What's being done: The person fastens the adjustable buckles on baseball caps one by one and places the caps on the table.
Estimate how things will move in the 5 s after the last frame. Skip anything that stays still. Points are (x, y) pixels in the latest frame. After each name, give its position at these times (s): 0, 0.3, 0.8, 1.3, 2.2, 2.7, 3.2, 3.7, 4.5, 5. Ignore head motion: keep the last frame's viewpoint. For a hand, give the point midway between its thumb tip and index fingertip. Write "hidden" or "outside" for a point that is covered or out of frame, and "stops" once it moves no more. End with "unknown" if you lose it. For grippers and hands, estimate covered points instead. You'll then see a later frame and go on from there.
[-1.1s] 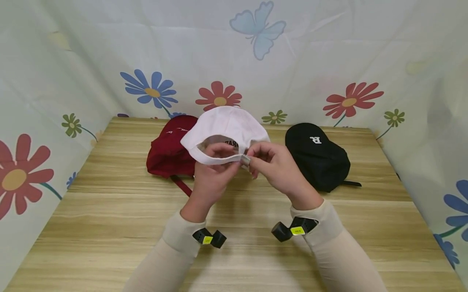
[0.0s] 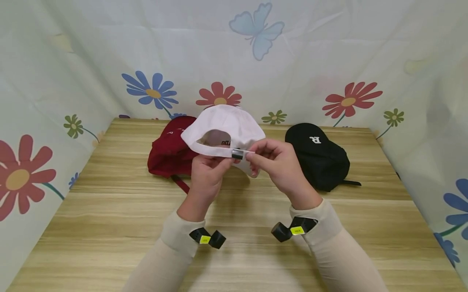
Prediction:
white baseball cap: (224, 131) (225, 131) (224, 131) (223, 130) (225, 131) (225, 133) (223, 139) (221, 142) (236, 138) (245, 154)
left hand: (229, 152) (227, 151) (217, 149) (214, 146) (220, 141) (219, 143) (216, 153) (213, 156) (236, 166) (240, 178)
right hand: (243, 155) (244, 155) (248, 154) (250, 154) (250, 155) (250, 156) (248, 120) (230, 119) (240, 114) (241, 138)

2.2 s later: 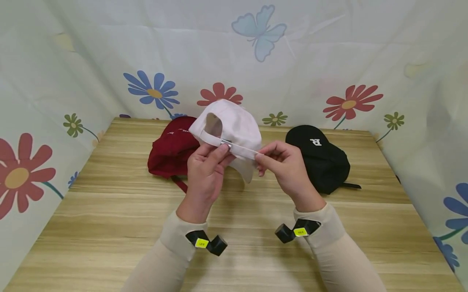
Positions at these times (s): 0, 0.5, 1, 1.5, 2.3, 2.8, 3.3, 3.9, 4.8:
white baseball cap: (227, 132) (227, 133) (224, 141) (220, 140) (237, 139) (246, 154) (243, 156) (238, 158) (243, 146)
left hand: (221, 142) (220, 143) (217, 154) (214, 157) (237, 167) (240, 179) (235, 179) (228, 180) (163, 167)
right hand: (252, 156) (251, 157) (250, 122) (231, 120) (241, 115) (242, 139) (240, 146) (227, 142) (191, 144)

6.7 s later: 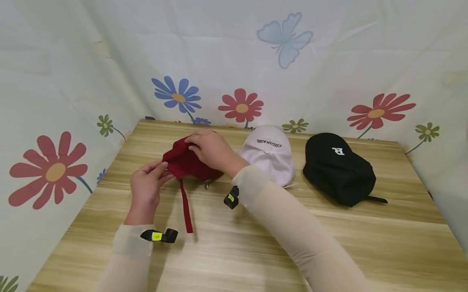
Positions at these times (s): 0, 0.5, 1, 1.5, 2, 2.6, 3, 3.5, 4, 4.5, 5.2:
red baseball cap: (192, 158) (198, 155) (196, 153) (204, 151) (207, 153) (210, 154) (211, 154) (209, 150) (212, 149) (215, 149) (203, 166)
left hand: (165, 161) (165, 160) (190, 180) (202, 159) (200, 155) (200, 154) (199, 150) (196, 146) (205, 146) (209, 148) (249, 176)
right hand: (184, 145) (187, 133) (191, 126) (201, 122) (206, 123) (207, 126) (213, 126) (241, 143) (245, 166) (246, 169) (245, 159)

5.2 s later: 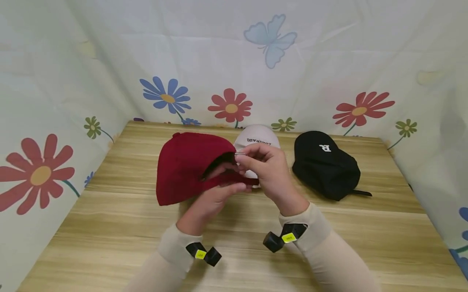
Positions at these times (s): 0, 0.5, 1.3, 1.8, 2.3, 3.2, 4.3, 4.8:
left hand: (239, 173) (232, 171) (215, 161) (215, 163) (216, 163) (221, 168) (220, 166) (223, 165)

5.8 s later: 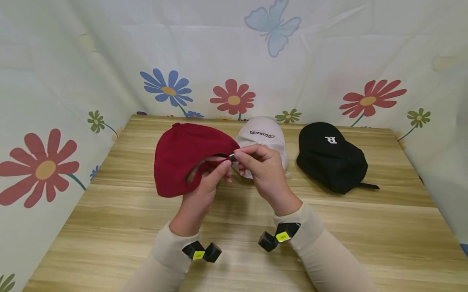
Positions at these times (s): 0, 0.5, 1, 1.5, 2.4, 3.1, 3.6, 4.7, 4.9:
red baseball cap: (192, 153) (191, 154) (191, 156) (192, 158) (186, 154) (192, 159) (198, 174) (215, 158) (217, 159)
left hand: (224, 161) (225, 162) (224, 162) (229, 163) (214, 164) (201, 162) (195, 159) (201, 141) (201, 138)
right hand: (232, 153) (234, 157) (230, 163) (231, 161) (230, 155) (237, 153) (240, 153) (232, 160) (231, 163)

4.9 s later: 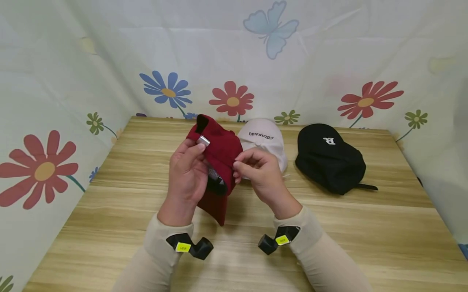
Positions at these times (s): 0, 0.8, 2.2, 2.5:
red baseball cap: (216, 160) (218, 161) (194, 138) (194, 128)
left hand: (200, 139) (192, 150) (171, 153) (180, 151)
right hand: (230, 163) (241, 145) (211, 110) (199, 100)

